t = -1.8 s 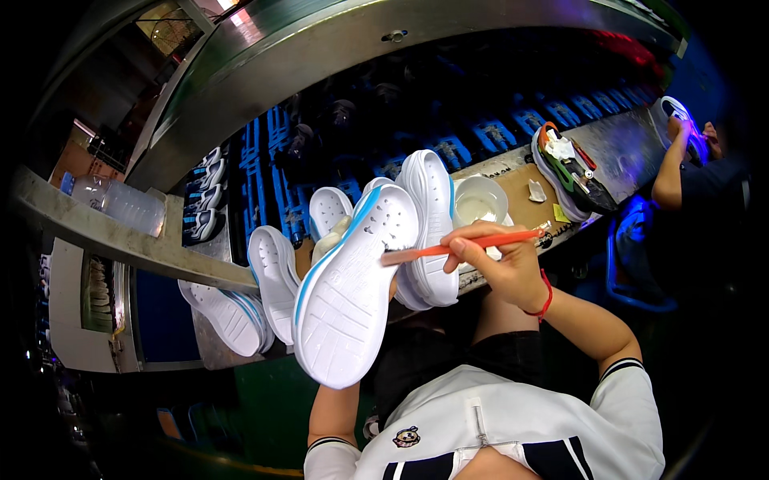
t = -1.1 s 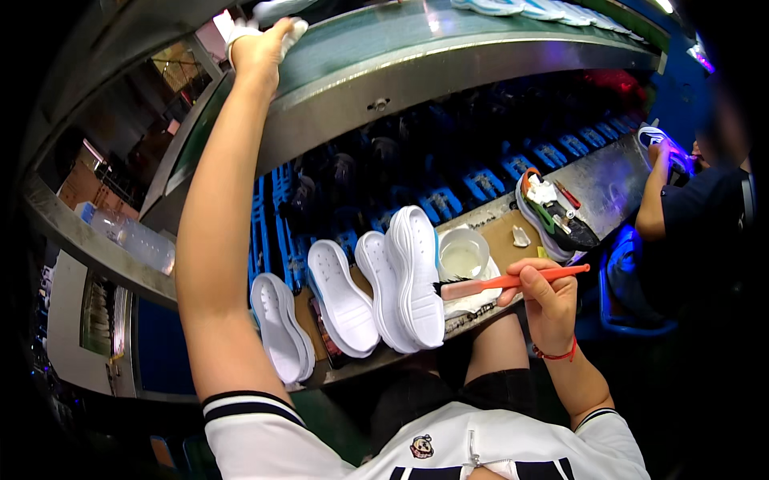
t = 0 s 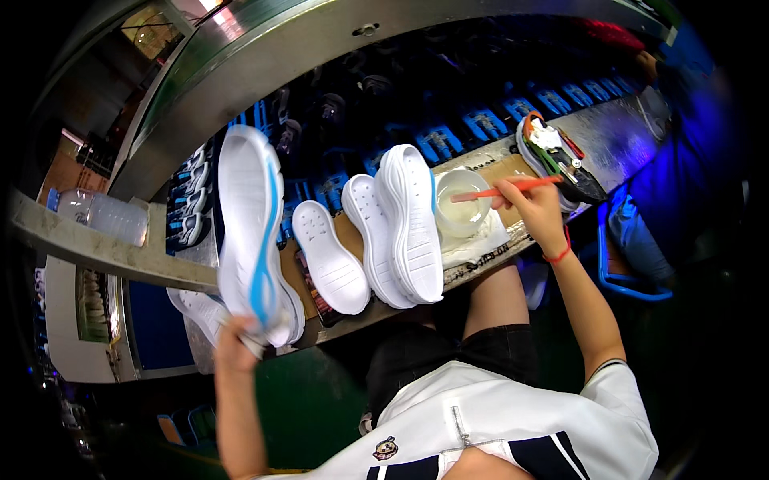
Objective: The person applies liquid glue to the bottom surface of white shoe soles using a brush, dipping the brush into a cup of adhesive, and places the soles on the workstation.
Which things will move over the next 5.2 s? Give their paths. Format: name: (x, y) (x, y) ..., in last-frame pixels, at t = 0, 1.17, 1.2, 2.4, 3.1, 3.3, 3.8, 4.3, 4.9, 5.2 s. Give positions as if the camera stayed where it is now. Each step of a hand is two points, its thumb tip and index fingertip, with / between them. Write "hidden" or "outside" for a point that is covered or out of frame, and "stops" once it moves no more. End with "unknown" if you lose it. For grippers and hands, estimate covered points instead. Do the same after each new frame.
orange-handled glue brush: (507, 190) (471, 189) (467, 190) (460, 132) (437, 201) (468, 178) (422, 259) (529, 194) (516, 242) (519, 243)
white shoe sole with blue stripe: (250, 228) (374, 242) (377, 242) (382, 257) (343, 260) (329, 263) (331, 261) outside hidden hidden
white shoe sole with blue stripe: (330, 257) (330, 257) (330, 257) (330, 257) (330, 257) (330, 257) (330, 257) (330, 257) (326, 260) (311, 247)
left hand: (232, 321)/(237, 297) (374, 281)/(384, 251) (376, 280)/(384, 250) (347, 279)/(401, 263) (377, 279)/(355, 242) (370, 279)/(341, 243) (366, 255)/(336, 224) outside (297, 209)/(296, 198) (264, 206)/(276, 195)
right hand: (500, 185)/(493, 187) (466, 187)/(456, 183) (461, 189)/(452, 185) (451, 130)/(442, 137) (434, 200)/(425, 195) (459, 181)/(450, 176) (419, 259)/(406, 255) (556, 186)/(530, 178) (524, 236)/(509, 234) (524, 236)/(509, 234)

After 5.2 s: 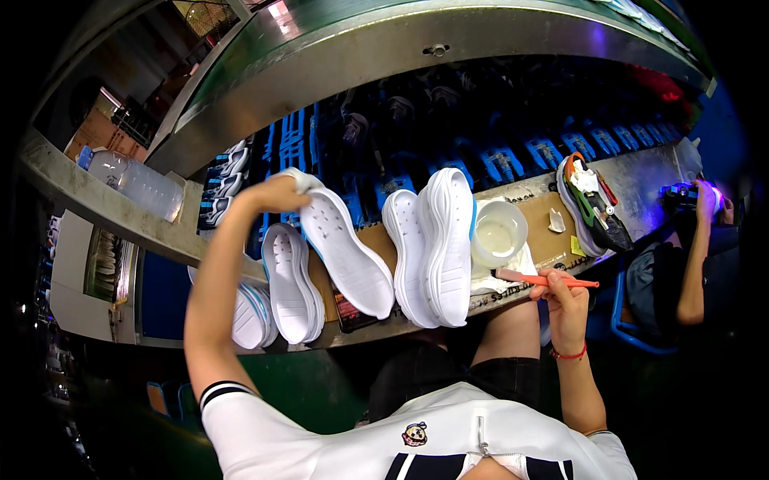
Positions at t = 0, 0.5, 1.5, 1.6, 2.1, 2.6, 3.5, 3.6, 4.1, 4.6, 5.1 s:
orange-handled glue brush: (547, 281) (546, 256) (539, 217) (546, 212) (514, 243) (515, 219) (530, 182) (534, 191) (505, 230) (519, 234) (494, 260)
white shoe sole with blue stripe: (346, 252) (280, 231) (425, 270) (426, 271) (431, 268) (441, 276) (442, 296) (404, 267) (374, 285) (374, 291) (378, 298)
left hand: (305, 203)/(318, 194) (243, 306)/(261, 282) (398, 286)/(435, 275) (405, 285)/(442, 277) (414, 290)/(441, 277) (421, 300)/(444, 284) (405, 299)/(457, 298) (398, 304)/(429, 278) (417, 308)/(402, 268) (416, 300)/(397, 262) (410, 286)/(391, 252)
right hand: (553, 275)/(539, 271) (549, 250)/(538, 248) (539, 210)/(531, 212) (545, 209)/(535, 211) (510, 236)/(503, 238) (515, 211)/(506, 218) (532, 173)/(519, 178) (536, 183)/(520, 185) (498, 227)/(488, 225) (514, 231)/(507, 227) (497, 253)/(482, 250)

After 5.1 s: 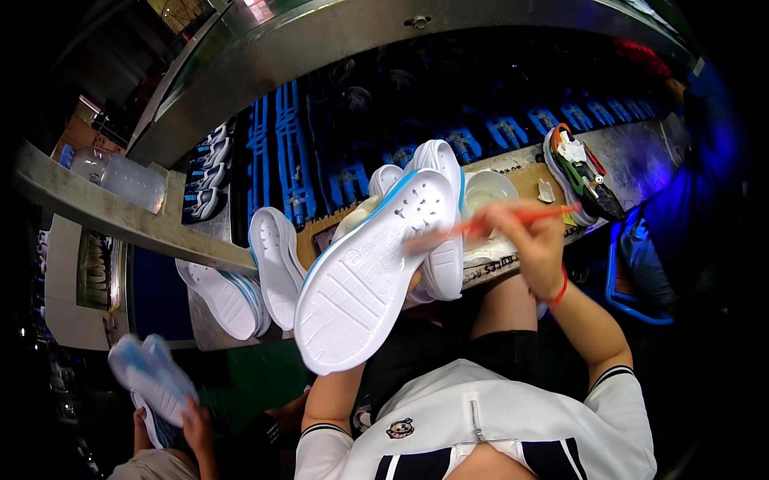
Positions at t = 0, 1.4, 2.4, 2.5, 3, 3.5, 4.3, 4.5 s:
orange-handled glue brush: (490, 224) (565, 238) (534, 171) (528, 177) (506, 184) (547, 165) (521, 139) (524, 137)
white shoe sole with blue stripe: (446, 246) (404, 203) (381, 217) (391, 228) (452, 260) (451, 244) (446, 246) (444, 240)
left hand: (405, 258)/(383, 224) (347, 136)/(350, 127) (330, 287)/(373, 237) (342, 266)/(386, 239) (401, 256)/(462, 266) (407, 258)/(463, 250) (408, 266)/(453, 251) (403, 259)/(452, 244)
right hand: (492, 218)/(477, 216) (573, 231)/(558, 230) (529, 167)/(521, 172) (531, 167)/(523, 173) (497, 194)/(489, 190) (540, 168)/(534, 162) (519, 137)/(506, 143) (517, 137)/(507, 137)

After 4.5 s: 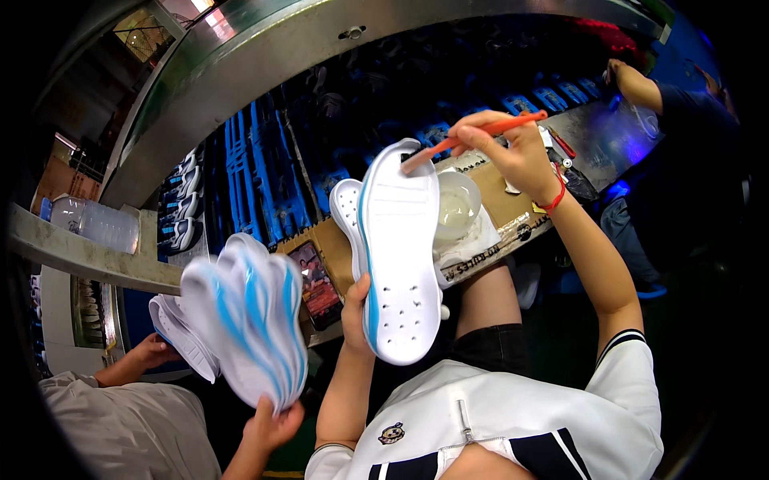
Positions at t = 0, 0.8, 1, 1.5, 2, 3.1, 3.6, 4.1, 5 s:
orange-handled glue brush: (473, 136) (477, 223) (472, 168) (563, 144) (533, 225) (476, 178) (490, 174) (411, 217) (460, 175)
white shoe sole with blue stripe: (401, 252) (386, 220) (408, 238) outside hidden hidden hidden hidden hidden
white shoe sole with blue stripe: hidden (280, 280) (280, 280) (280, 280) (278, 281) (289, 269) (336, 256) (389, 287) (391, 263)
left hand: (364, 275)/(414, 253) (368, 250)/(393, 228) (376, 265)/(413, 245) (309, 10)/outside (274, 209)/(282, 170) (301, 354)/(304, 295) (296, 298)/(349, 264) (338, 287)/(402, 284) (339, 283)/(400, 266)
right hand: (466, 136)/(456, 137) (481, 211)/(465, 226) (478, 154)/(462, 168) (575, 141)/(555, 135) (543, 217)/(527, 220) (472, 175)/(471, 185) (489, 166)/(481, 176) (405, 228)/(394, 220) (460, 167)/(449, 176)

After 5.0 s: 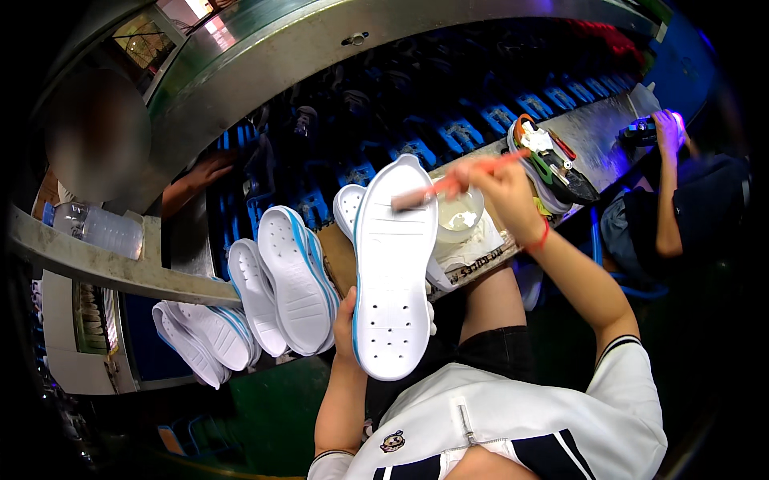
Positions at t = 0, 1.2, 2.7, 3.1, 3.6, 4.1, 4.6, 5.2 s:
orange-handled glue brush: (460, 180) (424, 208) (508, 205) (480, 184) (486, 180) (435, 202) (482, 164) (461, 203)
white shoe sole with blue stripe: (394, 268) (377, 261) hidden hidden hidden hidden hidden hidden
white shoe sole with blue stripe: (294, 280) (294, 280) (269, 247) (314, 285) (351, 258) (402, 286) (400, 273) (402, 267)
left hand: (343, 288)/(403, 270) (340, 294)/(373, 270) (194, 240)/(201, 216) (324, 378)/(330, 321) (313, 290)/(365, 264) (355, 290)/(415, 286) (354, 292)/(408, 273) (359, 294)/(401, 276)
right hand: (460, 172)/(449, 181) (429, 194)/(421, 209) (512, 197)/(498, 202) (477, 179)/(475, 186) (484, 175)/(478, 183) (428, 212)/(416, 212) (482, 165)/(472, 163) (466, 195)/(454, 201)

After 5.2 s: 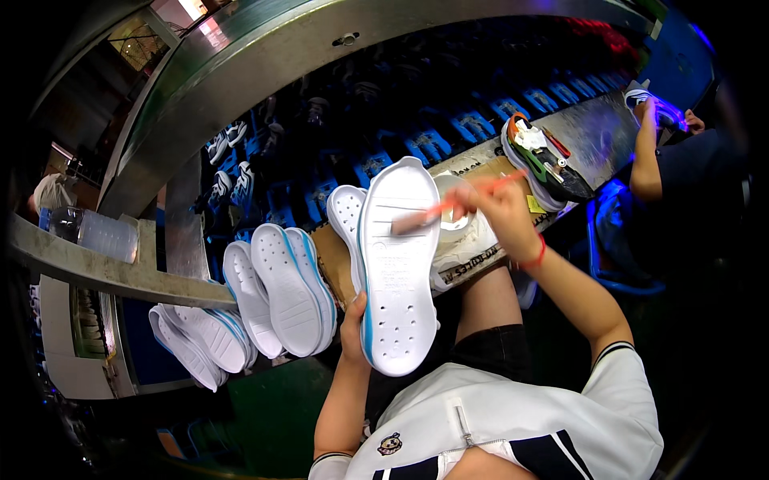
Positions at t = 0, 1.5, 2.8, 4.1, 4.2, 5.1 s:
orange-handled glue brush: (458, 202) (519, 138) (480, 184) (472, 146) (473, 163) (429, 213)
white shoe sole with blue stripe: (399, 266) outside hidden hidden hidden hidden
white shoe sole with blue stripe: (287, 289) (287, 289) (284, 283) (393, 273) (388, 262) (356, 245)
left hand: (356, 294)/(398, 276) outside (310, 360)/(308, 306) (344, 286)/(404, 269) (349, 287)/(394, 266) (322, 273)/(347, 246)
right hand: (463, 193)/(451, 200) (535, 132)/(512, 129) (478, 181)/(473, 188) (467, 151)/(459, 148) (469, 166)/(459, 163) (434, 216)/(423, 213)

